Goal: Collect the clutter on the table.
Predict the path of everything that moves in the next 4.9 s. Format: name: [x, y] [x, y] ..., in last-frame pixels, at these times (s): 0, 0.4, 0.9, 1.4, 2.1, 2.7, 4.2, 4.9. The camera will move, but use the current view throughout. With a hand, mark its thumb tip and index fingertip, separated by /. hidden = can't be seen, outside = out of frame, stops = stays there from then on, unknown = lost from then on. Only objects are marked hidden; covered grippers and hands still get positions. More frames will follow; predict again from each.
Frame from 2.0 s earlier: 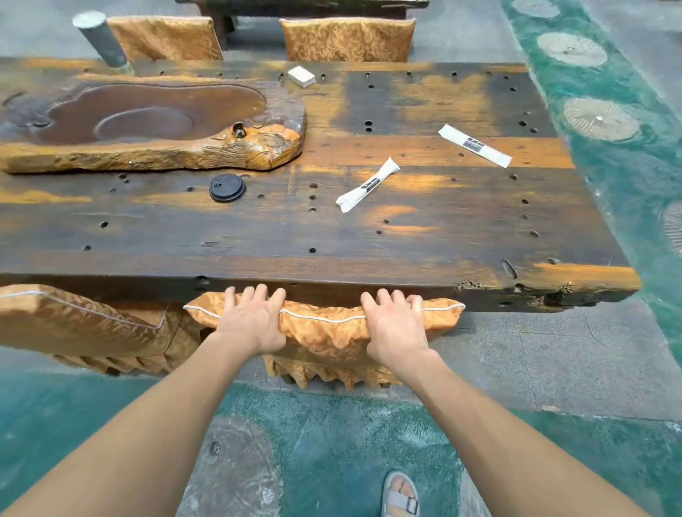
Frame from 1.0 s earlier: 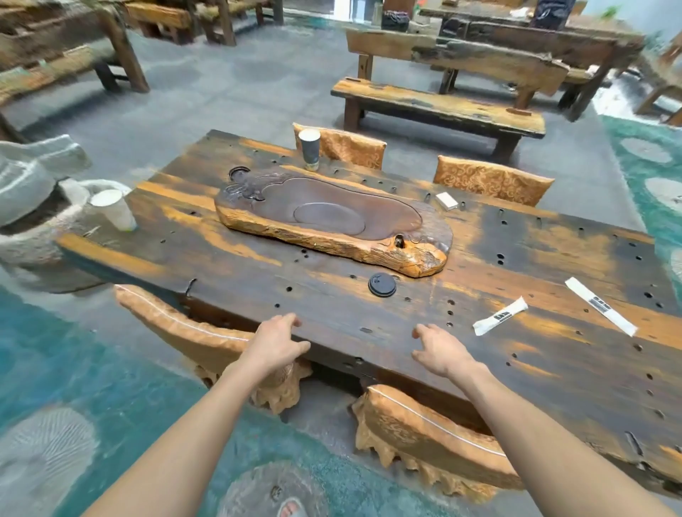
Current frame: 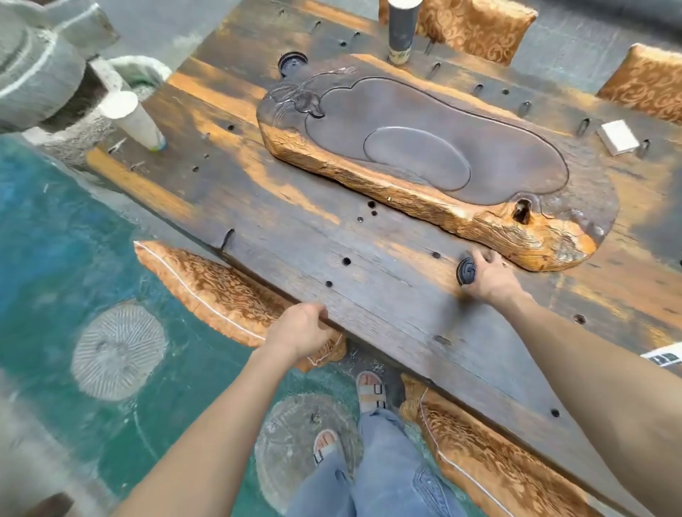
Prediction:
black plastic cup lid: [467, 271] [430, 262] [269, 278] [119, 239] [9, 168] [7, 58] outside outside
white paper cup: [134, 120] [134, 120] [134, 120] [134, 120] [134, 120] [136, 116] [242, 50] [232, 60]
left hand: [329, 330]/[325, 317] [340, 308]/[336, 291] [259, 259]/[284, 269] [122, 215]/[151, 220] outside/[28, 152] [11, 36]/[22, 46] outside outside
right hand: [465, 288]/[470, 254] [418, 280]/[429, 248] [263, 299]/[288, 258] [103, 258]/[121, 242] [61, 142]/[75, 138] [107, 122]/[131, 92] [226, 26]/[244, 28] [255, 14]/[265, 30]

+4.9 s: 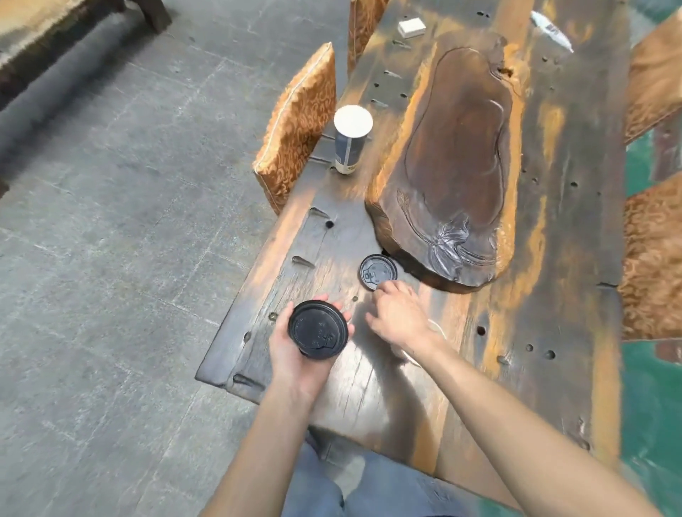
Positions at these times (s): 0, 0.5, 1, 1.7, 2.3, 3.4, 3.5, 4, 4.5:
black plastic cup lid: [318, 328] [288, 315] [324, 324] [286, 306] [215, 210] [252, 21] [262, 17] [287, 7] outside
black plastic cup lid: [377, 272] [364, 251] [327, 319] [289, 304] [228, 216] [261, 38] [270, 35] [294, 24] outside
white paper cup: [424, 343] [424, 343] [424, 343] [413, 335] [304, 259] [355, 102] [356, 111] [351, 131] [335, 55]
dark blue paper cup: [350, 140] [350, 140] [350, 140] [350, 140] [350, 140] [350, 140] [350, 140] [346, 137] [334, 62]
left hand: [295, 304]/[330, 302] [267, 287]/[300, 292] [334, 301]/[348, 295] [295, 279]/[306, 281] [222, 197]/[239, 193] [268, 0]/[277, 7] outside/[285, 5] outside/[312, 2] outside
right hand: [368, 312]/[377, 300] [353, 290]/[358, 276] [310, 355]/[322, 348] [397, 343]/[416, 320] [284, 257]/[312, 242] [339, 97]/[370, 84] [335, 107]/[366, 97] [331, 127]/[365, 116] [319, 51]/[346, 44]

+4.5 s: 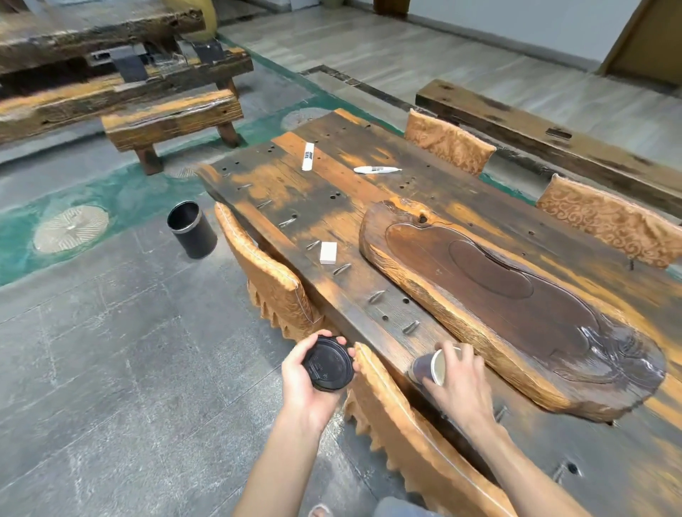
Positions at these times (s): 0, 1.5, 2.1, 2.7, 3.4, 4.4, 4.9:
black plastic cup lid: [327, 365] [275, 196] [270, 202] [295, 209] [239, 183] [171, 136] [203, 101]
black plastic cup lid: [327, 362] [275, 195] [270, 201] [295, 209] [239, 183] [172, 135] [203, 101]
white paper cup: [437, 367] [361, 237] [361, 237] [361, 237] [301, 212] [220, 144] [233, 116]
dark blue paper cup: [425, 369] [361, 245] [361, 245] [361, 245] [302, 227] [235, 169] [249, 149]
small white box: [328, 253] [326, 247] [320, 216] [300, 222] [249, 202] [190, 156] [220, 123]
left hand: [326, 336]/[336, 336] [279, 185]/[284, 185] [275, 188]/[279, 192] [301, 201]/[305, 197] [241, 180]/[249, 173] [175, 132]/[181, 129] [206, 94]/[216, 99]
right hand: [422, 382]/[439, 350] [319, 221]/[327, 214] [303, 204]/[315, 202] [300, 196]/[303, 197] [295, 226]/[310, 206] [219, 159]/[233, 143] [230, 129]/[246, 118]

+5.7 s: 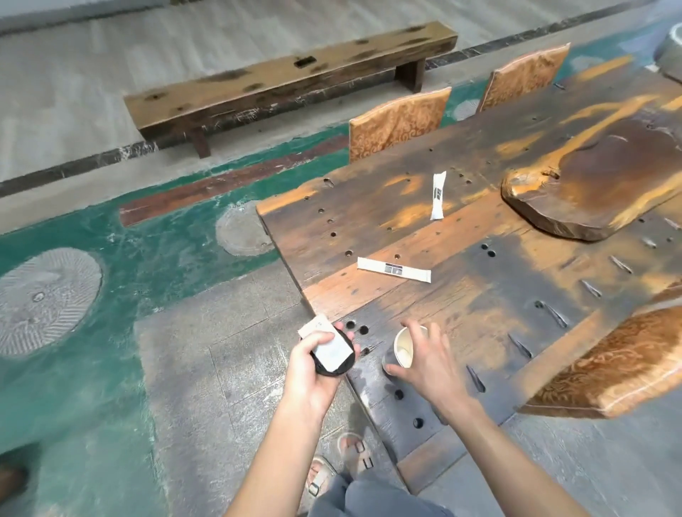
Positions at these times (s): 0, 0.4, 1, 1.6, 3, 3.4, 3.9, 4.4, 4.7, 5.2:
black plastic cup lid: [332, 355] [318, 310] [326, 235] [324, 212] [300, 183] [280, 169] [298, 130] [320, 116] [314, 96] [336, 61]
black plastic cup lid: [332, 354] [318, 309] [327, 235] [325, 212] [300, 183] [281, 169] [298, 130] [320, 116] [314, 96] [337, 61]
white paper cup: [406, 348] [395, 316] [378, 285] [383, 269] hidden [339, 205] [336, 150] [341, 120] [327, 97] [328, 78]
dark blue paper cup: [397, 355] [391, 332] [384, 329] [397, 349] [397, 349] [371, 273] [354, 216] [353, 185] [345, 165] [346, 137]
small white box: [326, 342] [314, 298] [326, 226] [325, 204] [300, 172] [282, 162] [299, 126] [324, 113] [319, 93] [343, 58]
flat white paper wrapper: [394, 270] [394, 270] [394, 270] [393, 268] [307, 198] [288, 184] [301, 147] [323, 135] [320, 118] [348, 89]
left hand: [339, 340]/[342, 324] [325, 298]/[330, 289] [336, 228]/[343, 224] [329, 209]/[342, 206] [307, 170]/[318, 175] [290, 162]/[297, 165] [308, 111]/[318, 134] [330, 108]/[337, 122] [324, 90]/[329, 102] [348, 52]/[353, 64]
right hand: [386, 368]/[403, 322] [375, 332]/[398, 296] [352, 300]/[395, 273] [358, 257]/[367, 255] [361, 257]/[402, 251] [345, 235]/[361, 227] [337, 181]/[351, 174] [340, 153]/[356, 147] [330, 133]/[345, 129] [333, 116]/[349, 114]

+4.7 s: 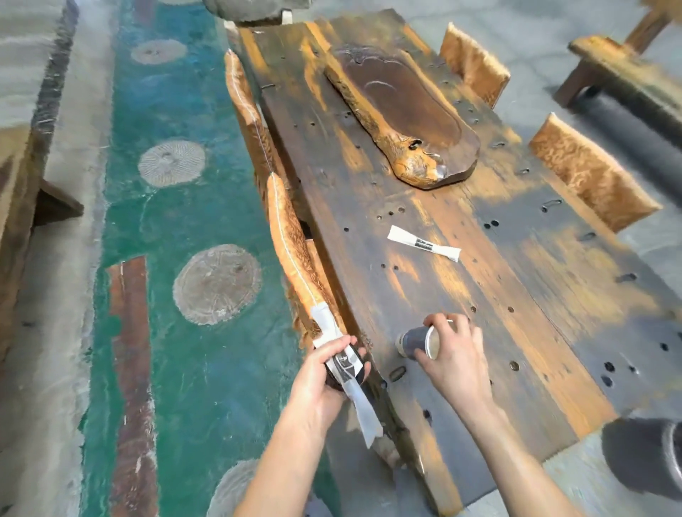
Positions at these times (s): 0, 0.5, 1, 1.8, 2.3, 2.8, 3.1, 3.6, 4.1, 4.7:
black plastic cup lid: [344, 368] [315, 306] [340, 233] [387, 204] [392, 205] [385, 212] [387, 210] [390, 205] [384, 221] [389, 221]
black plastic cup lid: [344, 367] [316, 305] [341, 233] [387, 204] [393, 205] [385, 212] [387, 210] [390, 205] [384, 221] [389, 221]
white paper cup: [433, 342] [412, 331] [423, 260] [426, 237] [435, 222] stops
dark blue paper cup: [416, 342] [408, 329] [413, 284] [420, 253] [431, 227] stops
small white box: [339, 355] [317, 293] [341, 223] [389, 197] [395, 197] [388, 204] [390, 202] [393, 199] [387, 214] hidden
flat white paper wrapper: [344, 366] [313, 301] [343, 218] [391, 186] [397, 187] [391, 195] [393, 192] [398, 186] [387, 206] [394, 208]
crumpled white paper wrapper: [423, 244] [423, 244] [423, 244] [423, 244] [423, 244] [421, 244] [421, 246] [421, 249] [438, 187] [395, 220]
left hand: [354, 344]/[358, 342] [332, 279]/[336, 280] [357, 219]/[354, 218] [404, 191]/[406, 202] [408, 193]/[412, 201] [398, 202]/[405, 209] unknown
right hand: [418, 353]/[428, 326] [405, 341]/[423, 314] [407, 286]/[427, 273] [399, 267]/[431, 258] [437, 231]/[454, 233] [423, 252]/[427, 236] [421, 250]/[424, 246] [417, 251]/[423, 249] [437, 205]/[436, 194] [405, 210]/[398, 209]

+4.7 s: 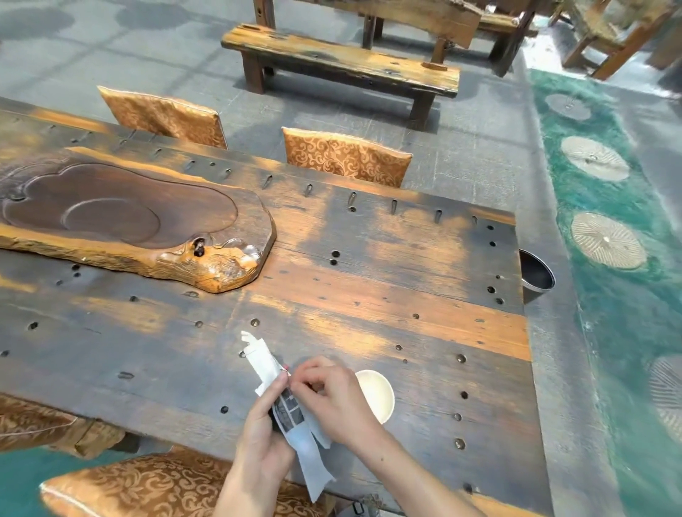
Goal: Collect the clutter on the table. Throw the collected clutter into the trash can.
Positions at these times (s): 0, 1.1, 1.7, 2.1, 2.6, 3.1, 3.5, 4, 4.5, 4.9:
black plastic cup lid: [288, 411] [354, 471] outside outside outside outside outside outside [645, 189] [611, 191]
black plastic cup lid: [288, 410] [354, 470] outside outside outside outside outside outside [644, 189] [611, 190]
white paper cup: [373, 397] [447, 459] outside outside outside outside outside outside outside [654, 158]
dark blue paper cup: [372, 401] [436, 461] outside outside outside outside outside outside outside [647, 165]
flat white paper wrapper: [292, 418] [338, 511] outside outside outside outside outside [679, 221] [646, 197] [616, 198]
crumpled white paper wrapper: [286, 390] [343, 470] outside outside outside outside outside [679, 210] [640, 186] [609, 189]
left hand: [289, 379]/[300, 375] [349, 462]/[343, 429] outside outside outside outside outside outside/[669, 208] [649, 182]/[633, 186] [617, 183]/[600, 188]
right hand: [293, 384]/[284, 388] [428, 468]/[433, 406] outside outside outside outside outside outside [674, 186]/[664, 167] [636, 183]/[621, 167]

